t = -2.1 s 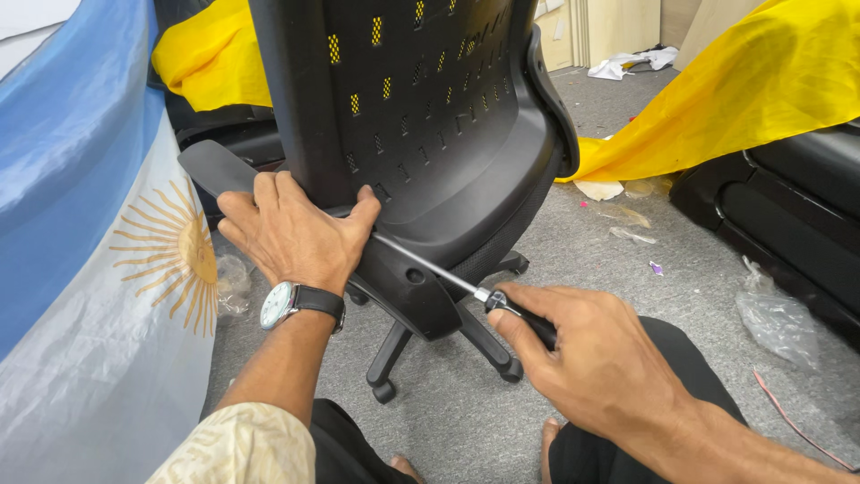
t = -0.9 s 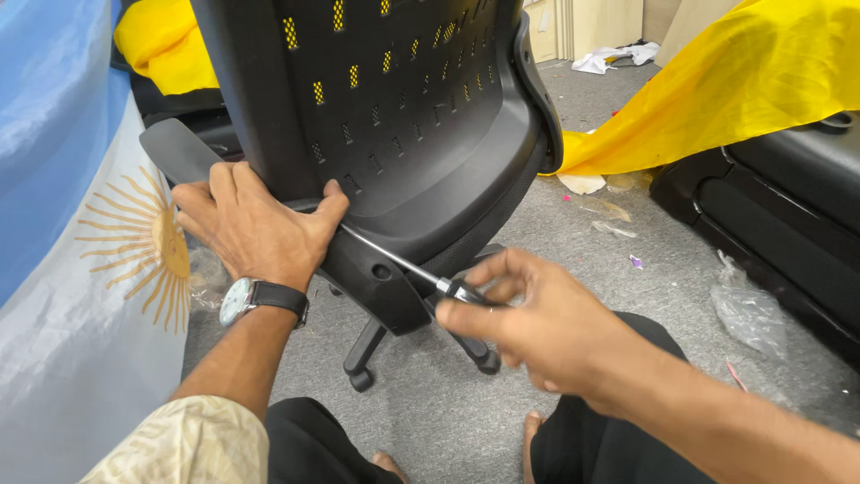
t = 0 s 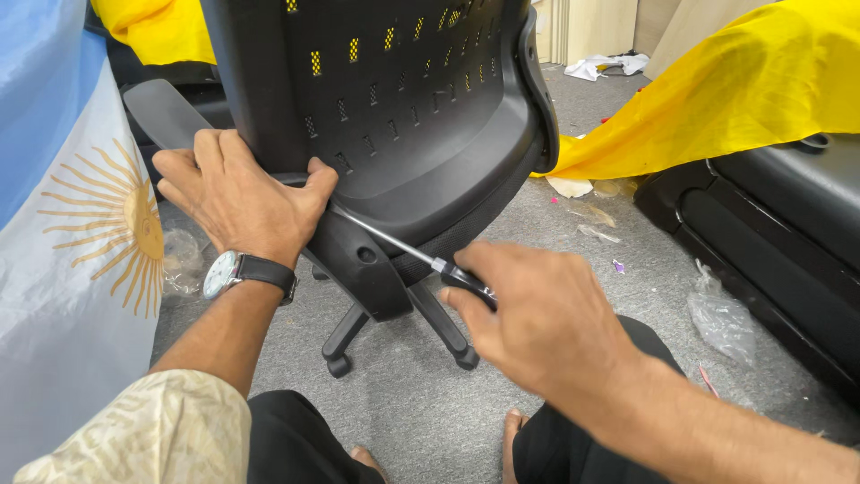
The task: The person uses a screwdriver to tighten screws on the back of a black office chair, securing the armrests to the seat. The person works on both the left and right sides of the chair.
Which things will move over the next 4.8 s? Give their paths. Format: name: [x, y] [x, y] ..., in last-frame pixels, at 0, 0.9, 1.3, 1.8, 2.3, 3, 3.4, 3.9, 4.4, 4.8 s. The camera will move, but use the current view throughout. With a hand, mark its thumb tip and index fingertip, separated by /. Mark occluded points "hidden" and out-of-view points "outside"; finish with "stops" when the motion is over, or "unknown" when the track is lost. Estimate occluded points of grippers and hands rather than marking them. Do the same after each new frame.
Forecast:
black-handled screwdriver: [441, 266] [457, 305] [477, 286] [481, 284] [455, 285] [411, 220] [396, 210] [404, 210] [406, 211] [403, 217]
small silver screw: hidden hidden hidden hidden [432, 308] [380, 242] [371, 233] [370, 236] [373, 234] [378, 233]
left hand: [314, 173]/[259, 160] [287, 200]/[238, 181] [427, 298]/[403, 270] [451, 290]/[451, 282] [419, 285]/[427, 283] [339, 164]/[247, 176] [349, 169]/[263, 180] stops
right hand: [445, 297]/[463, 271] [462, 291]/[459, 336] [454, 306]/[452, 325] [465, 308]/[456, 319] [434, 322]/[434, 317] [388, 252]/[393, 253] [373, 240]/[383, 237] [375, 242]/[390, 231] [378, 240]/[391, 236] [385, 243]/[389, 240]

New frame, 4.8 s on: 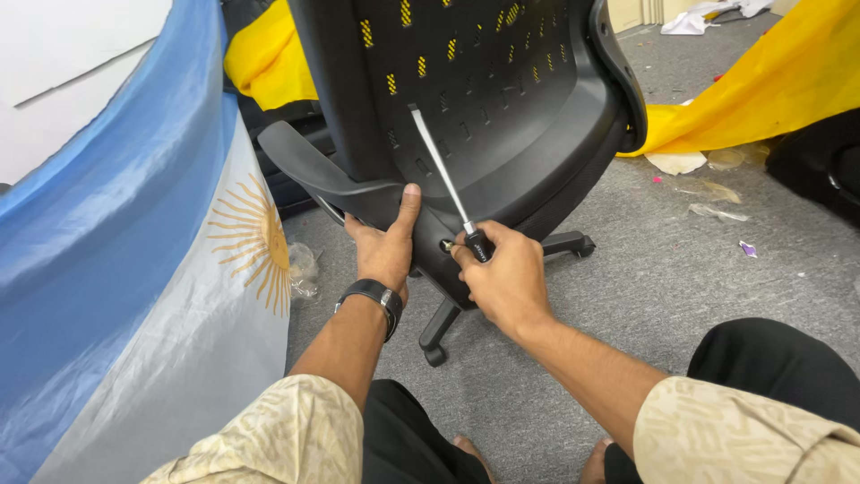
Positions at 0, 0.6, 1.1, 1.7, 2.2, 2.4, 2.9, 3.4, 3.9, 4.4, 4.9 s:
black-handled screwdriver: [470, 227] [478, 223] [494, 227] [477, 243] [478, 235] [468, 231] [522, 217] [568, 311] [558, 321] [561, 317] [559, 327]
small silver screw: [447, 245] [444, 244] [458, 243] [466, 246] [467, 248] [465, 247] stops
left hand: [418, 192]/[346, 208] [416, 202]/[396, 223] [425, 201]/[393, 220] [431, 205]/[401, 221] [435, 207]/[404, 222] [434, 208]/[404, 220] [432, 211]/[401, 224] [441, 231]/[390, 232] [449, 238]/[393, 228] [455, 243]/[396, 225] [457, 249]/[398, 224]
right hand: [455, 254]/[459, 250] [448, 244]/[462, 246] [461, 247]/[464, 242] [472, 256]/[473, 247] [472, 255]/[469, 250] [465, 248]/[462, 239] [489, 246]/[509, 228] [590, 350]/[586, 314] [584, 341]/[580, 339] [584, 337]/[583, 331] [570, 359]/[574, 329]

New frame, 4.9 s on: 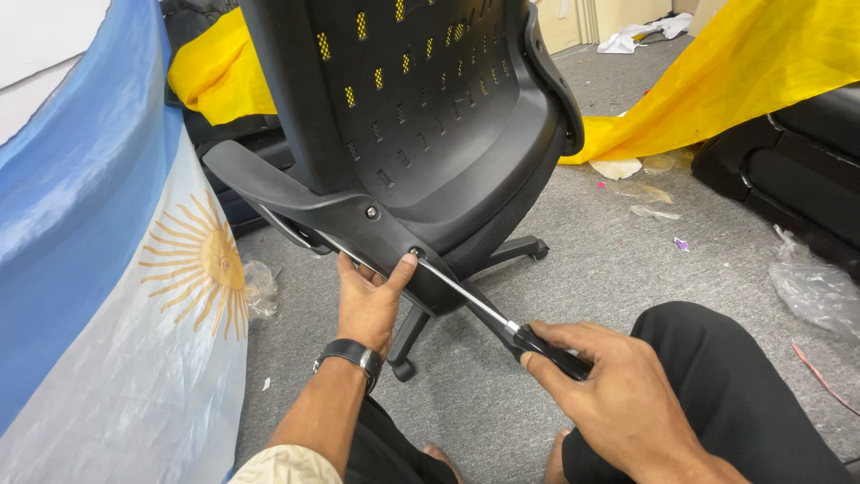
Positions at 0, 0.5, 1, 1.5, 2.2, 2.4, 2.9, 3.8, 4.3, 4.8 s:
black-handled screwdriver: [512, 328] [504, 334] [513, 329] [515, 305] [504, 308] [505, 299] [504, 293] [480, 300] [487, 313] [481, 311]
black office chair: [426, 161] [425, 161] [422, 162] [421, 160] [418, 162] [417, 163] [415, 166] [405, 160] stops
small silver screw: [415, 253] [413, 252] [413, 252] [410, 251] [408, 254] [408, 255] [406, 256] [394, 252] stops
left hand: [412, 259]/[355, 237] [410, 257]/[354, 238] [408, 254]/[353, 238] [407, 254]/[354, 238] [407, 258]/[354, 240] [407, 258]/[354, 238] [408, 265]/[357, 235] [398, 261]/[347, 237] stops
right hand: [524, 358]/[527, 329] [525, 341]/[518, 381] [523, 355]/[528, 343] [522, 318]/[525, 302] [522, 314]/[533, 320] [527, 329]/[547, 312] [525, 322]/[543, 305] [491, 298]/[500, 326] [492, 309]/[511, 312] [493, 318]/[518, 351]

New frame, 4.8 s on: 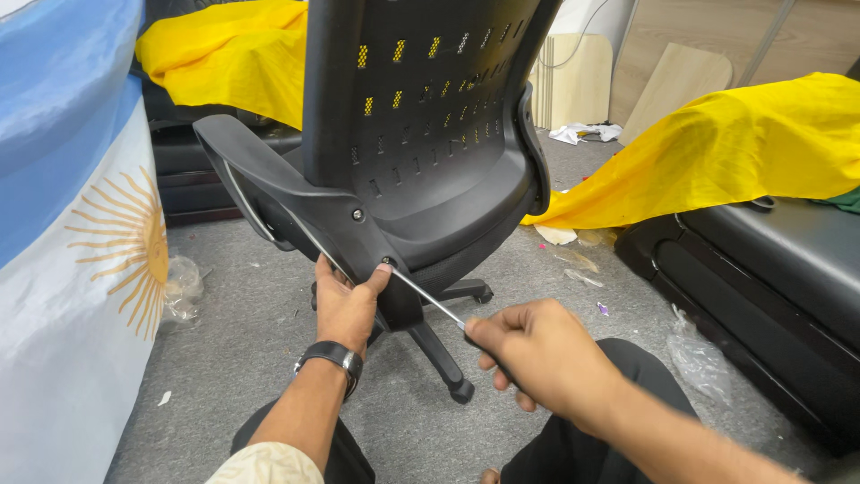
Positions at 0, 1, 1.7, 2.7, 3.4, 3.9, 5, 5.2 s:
black-handled screwdriver: [464, 327] [468, 318] [460, 324] [453, 335] outside outside [634, 165] [594, 136]
black office chair: [406, 183] [408, 187] [410, 188] [415, 191] [588, 191] [588, 191] [429, 153] [406, 173]
small silver screw: [387, 262] [385, 266] [381, 268] [402, 269] hidden hidden [422, 199] [422, 199]
small silver screw: hidden hidden hidden hidden outside hidden [593, 172] [560, 148]
left hand: [384, 270]/[336, 244] [381, 267]/[336, 247] [375, 271]/[334, 245] [373, 263]/[317, 258] outside outside [465, 222]/[467, 205] [443, 239]/[434, 220]
right hand: [476, 334]/[491, 369] [471, 339]/[488, 313] [472, 349]/[487, 331] [468, 326]/[440, 352] outside outside [600, 173]/[598, 178] [567, 149]/[570, 157]

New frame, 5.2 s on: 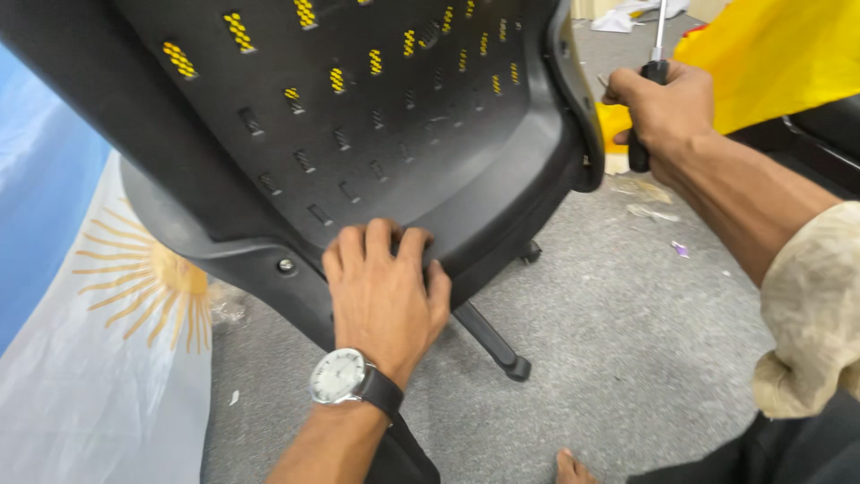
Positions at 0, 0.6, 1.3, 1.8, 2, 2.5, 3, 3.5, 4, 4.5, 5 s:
black-handled screwdriver: [656, 56] [716, 121] [661, 100] [660, 97] [670, 89] [651, 111] [657, 124] [644, 136] [634, 137] [630, 165] [659, 111]
black office chair: [370, 188] [410, 186] [383, 207] [380, 205] [381, 209] [384, 203] [418, 204] [410, 212] [363, 208] [353, 223] [356, 239]
small silver screw: [603, 83] [649, 153] [594, 120] [592, 121] [604, 113] [596, 114] [589, 128] [573, 143] [577, 135] [582, 126] [600, 114]
left hand: [435, 264]/[421, 238] [452, 258]/[427, 245] [589, 127]/[573, 122] [584, 130]/[572, 126] [586, 133]/[574, 129] [590, 139]/[571, 128] [600, 22]/outside [593, 36]/[585, 9] [636, 95]/[649, 40] [576, 137]/[554, 139] [579, 130]/[560, 136]
right hand: [614, 85]/[619, 93] [663, 141]/[662, 149] [613, 121]/[606, 118] [606, 121]/[603, 121] [615, 111]/[611, 106] [608, 119]/[607, 126] [597, 133]/[607, 130] [579, 146]/[611, 128] [587, 148]/[594, 150] [594, 127]/[583, 141] [636, 98]/[625, 104]

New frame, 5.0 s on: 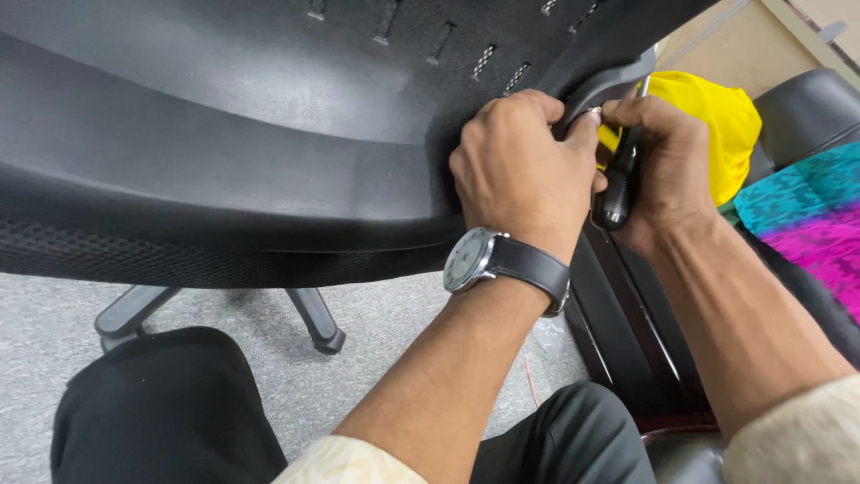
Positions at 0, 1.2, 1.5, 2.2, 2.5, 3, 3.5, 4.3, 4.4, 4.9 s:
black-handled screwdriver: [632, 134] [775, 10] outside outside [594, 125] [567, 151] [595, 176] [629, 280] [641, 278] [644, 273]
black office chair: [296, 121] [259, 130] [218, 125] [234, 60] [287, 57] [345, 91] [352, 38] [352, 81] [354, 79] [369, 91]
small silver screw: [595, 112] hidden hidden [568, 93] [580, 100] [572, 121] [568, 118] [562, 114] [566, 114] [571, 111]
left hand: [589, 116]/[558, 114] [591, 134]/[556, 131] [573, 125]/[551, 115] [569, 98]/[542, 86] [575, 105]/[545, 90] [572, 123]/[542, 98] [617, 111]/[648, 55] [538, 110]/outside [538, 112]/outside [542, 112]/outside
right hand: [621, 113]/[605, 114] outside/[715, 32] outside/[693, 22] outside [611, 96]/[576, 126] [563, 123]/[557, 141] [588, 164]/[565, 171] [627, 300]/[623, 276] [634, 293]/[633, 266] [628, 291]/[642, 259]

